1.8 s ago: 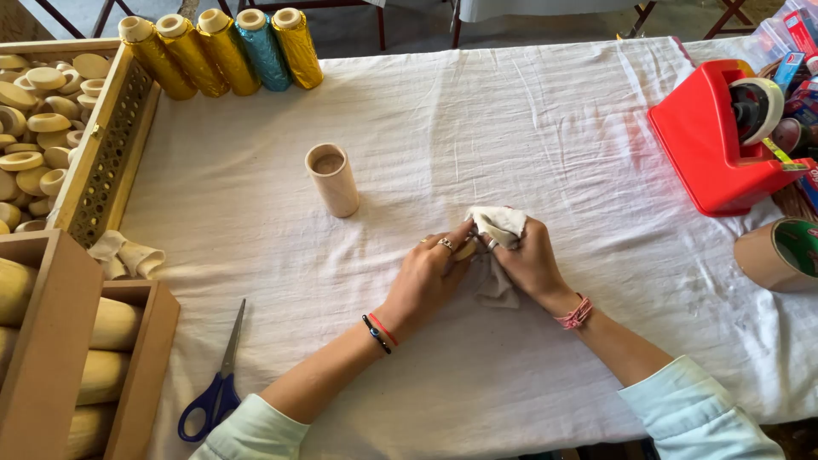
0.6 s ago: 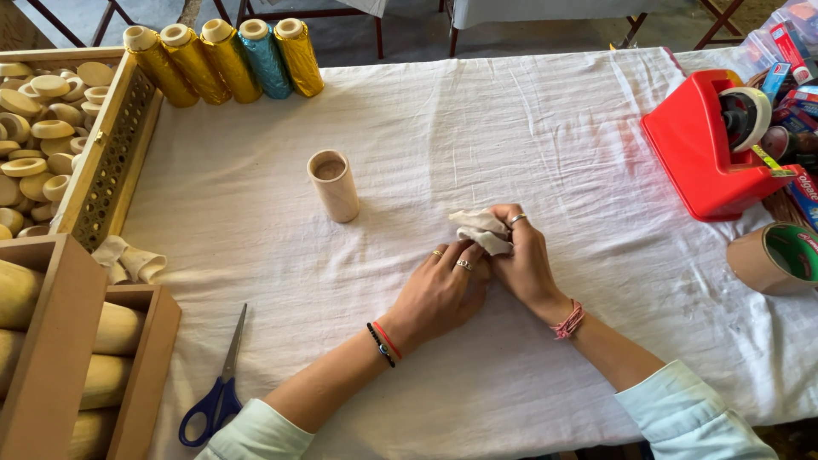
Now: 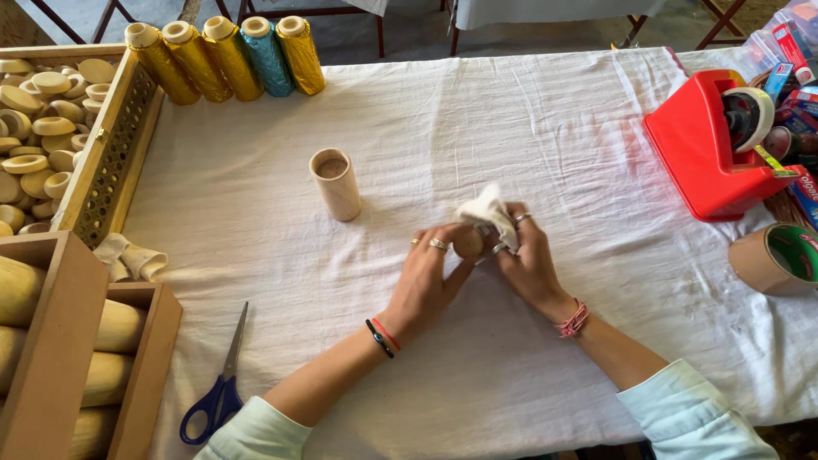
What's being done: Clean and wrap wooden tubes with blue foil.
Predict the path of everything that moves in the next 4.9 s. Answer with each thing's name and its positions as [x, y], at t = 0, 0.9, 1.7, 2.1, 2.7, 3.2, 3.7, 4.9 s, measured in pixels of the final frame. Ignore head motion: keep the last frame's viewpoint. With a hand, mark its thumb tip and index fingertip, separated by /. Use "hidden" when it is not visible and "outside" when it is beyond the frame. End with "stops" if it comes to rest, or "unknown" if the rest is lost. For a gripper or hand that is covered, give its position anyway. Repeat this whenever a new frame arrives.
white cleaning cloth: [489, 212] [474, 240] [494, 220] [445, 230] [451, 243] [457, 238] [476, 233] [465, 231]
small round wooden cap: [468, 241] hidden [471, 244] hidden hidden hidden [459, 250] [451, 230]
left hand: [472, 259]/[465, 226] [453, 247]/[439, 238] [471, 262]/[471, 225] [454, 256]/[440, 226] [461, 259]/[433, 212] [462, 262]/[439, 210] [466, 262]/[462, 234] [453, 247]/[440, 218]
right hand: [493, 238]/[490, 214] [471, 260]/[485, 228] [500, 233]/[494, 215] [470, 258]/[457, 219] [472, 247]/[463, 231] [476, 252]/[466, 224] [477, 253]/[473, 236] [478, 264]/[463, 248]

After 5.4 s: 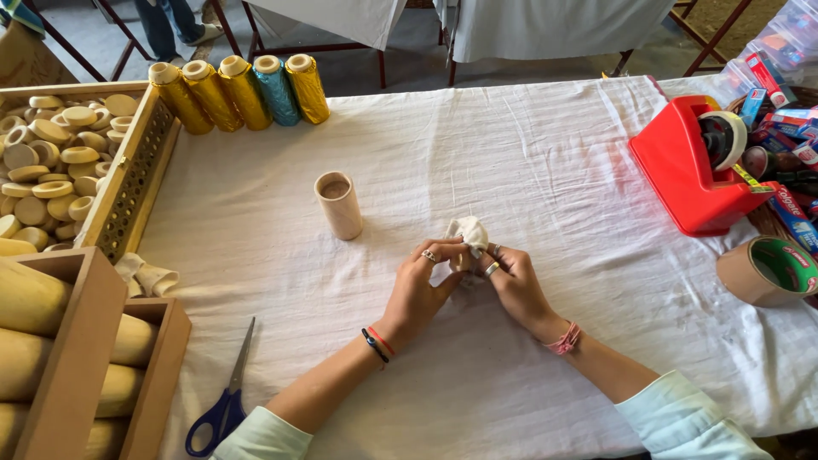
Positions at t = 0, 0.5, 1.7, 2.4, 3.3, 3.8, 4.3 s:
white cleaning cloth: [470, 239] [469, 247] [470, 245] [463, 257] [472, 242] stops
left hand: [464, 274]/[464, 247] [459, 266]/[450, 241] [450, 254]/[455, 246] [452, 267]/[457, 259] [457, 266]/[457, 254] [455, 262]/[457, 247] [455, 259]/[461, 245]
right hand: [478, 255]/[464, 255] [481, 267]/[473, 253] [477, 262]/[470, 251] [482, 263]/[467, 241] [478, 266]/[473, 246] [483, 263]/[473, 252] [479, 262]/[472, 240]

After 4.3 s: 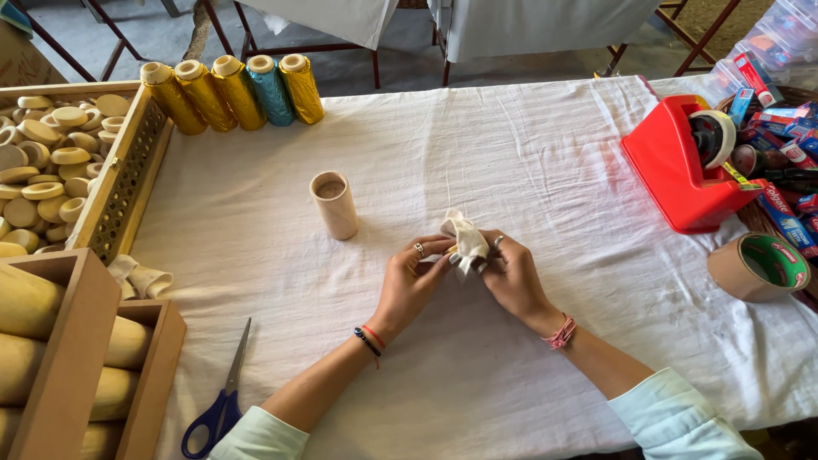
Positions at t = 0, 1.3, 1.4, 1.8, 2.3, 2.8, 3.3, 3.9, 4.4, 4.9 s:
white cleaning cloth: [465, 241] [467, 264] [460, 269] [452, 263] [487, 259] [466, 245] [452, 261] [465, 269] [451, 244] [464, 249]
left hand: [449, 257]/[455, 244] [447, 250]/[456, 256] [442, 245]/[453, 259] [440, 245]/[450, 245] [459, 268]/[466, 235] [457, 264]/[454, 230] [438, 248]/[442, 262] [455, 256]/[453, 240] [443, 252]/[437, 230] [452, 260]/[454, 263]
right hand: [474, 260]/[466, 238] [466, 274]/[461, 264] [477, 274]/[462, 260] [465, 274]/[460, 256] [492, 250]/[477, 258] [474, 264]/[461, 246] [465, 271]/[461, 263] [477, 271]/[467, 271] [458, 264]/[457, 231] [479, 254]/[472, 238]

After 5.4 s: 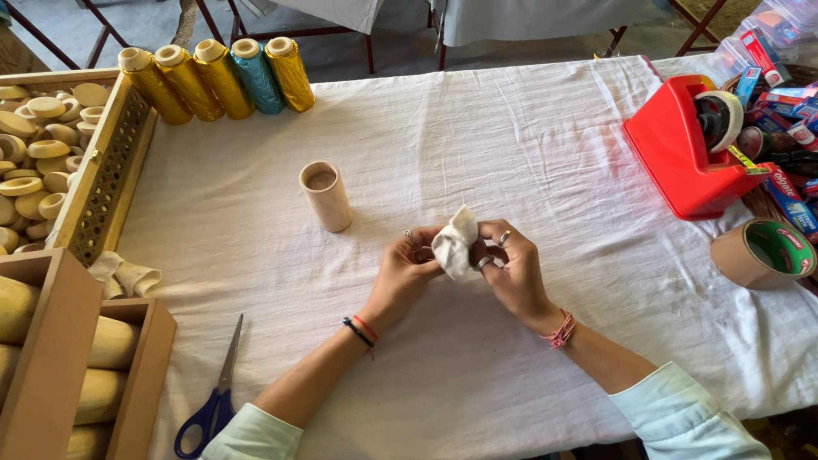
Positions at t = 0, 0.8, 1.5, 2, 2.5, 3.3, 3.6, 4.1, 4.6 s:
white cleaning cloth: [456, 244] [464, 226] [465, 223] [459, 218] [450, 227] [428, 232] [436, 259] [450, 242] [466, 241]
small round wooden cap: hidden [452, 238] [461, 240] [456, 238] [442, 246] [428, 240] [424, 238] [432, 237] [441, 237]
left hand: [451, 257]/[450, 234] [447, 249]/[456, 230] [454, 256]/[458, 232] [454, 253]/[456, 235] [447, 257]/[431, 222] [415, 238]/[425, 217] [404, 225]/[423, 212] [443, 248]/[426, 212] [450, 245]/[439, 231]
right hand: [476, 253]/[467, 239] [470, 251]/[473, 242] [481, 235]/[478, 221] [475, 247]/[466, 230] [467, 252]/[460, 229] [441, 275]/[429, 238] [456, 276]/[449, 268] [458, 264]/[455, 237] [462, 259]/[459, 240]

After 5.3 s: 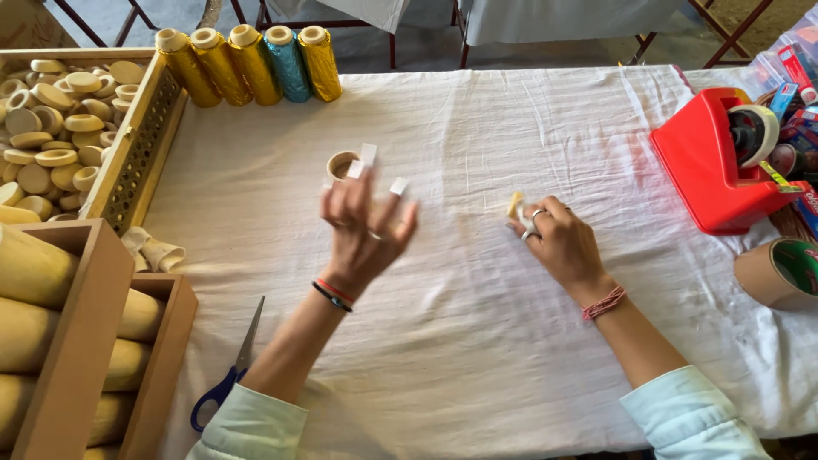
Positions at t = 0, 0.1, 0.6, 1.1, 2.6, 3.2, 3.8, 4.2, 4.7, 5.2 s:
white cleaning cloth: [523, 220] [516, 223] [516, 211] [518, 254] [451, 232] [506, 205] [453, 231] [453, 239] [469, 232] [471, 243]
small round wooden cap: [515, 203] [495, 200] stops
bare wooden tube: [348, 181] [348, 181] [435, 220] [477, 251] [480, 247] [465, 245] [480, 239] [481, 237] [488, 237] [488, 241]
left hand: [413, 204]/[398, 184] [399, 191]/[344, 165] [434, 235]/[421, 203] [479, 283]/[469, 233] [466, 276]/[453, 208] [471, 272]/[453, 233] [462, 277]/[456, 231] [478, 280]/[457, 247] [462, 271]/[455, 230] [454, 277]/[456, 221]
right hand: [515, 226]/[527, 217] [514, 228]/[525, 219] [497, 237]/[521, 195] [512, 230]/[506, 231] [478, 270]/[456, 249] [514, 246]/[498, 217] [471, 276]/[452, 252] [475, 276]/[459, 266] [469, 277]/[450, 257] [462, 283]/[442, 244]

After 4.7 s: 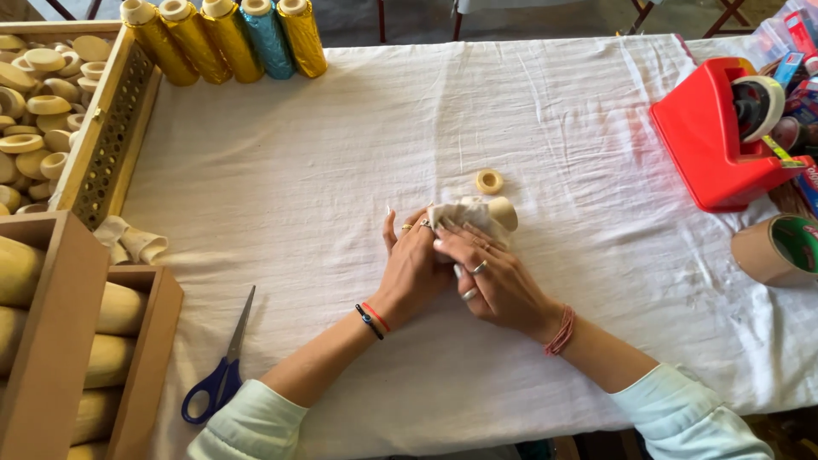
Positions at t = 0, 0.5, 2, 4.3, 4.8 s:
white cleaning cloth: [460, 220] [463, 231] [447, 224] [486, 234] [484, 235]
left hand: [454, 259]/[446, 218] [447, 265]/[447, 208] [466, 264]/[452, 216] [468, 262]/[480, 219] [468, 261]/[479, 218]
right hand: [462, 266]/[441, 246] [455, 272]/[433, 233] [471, 252]/[451, 213] unknown

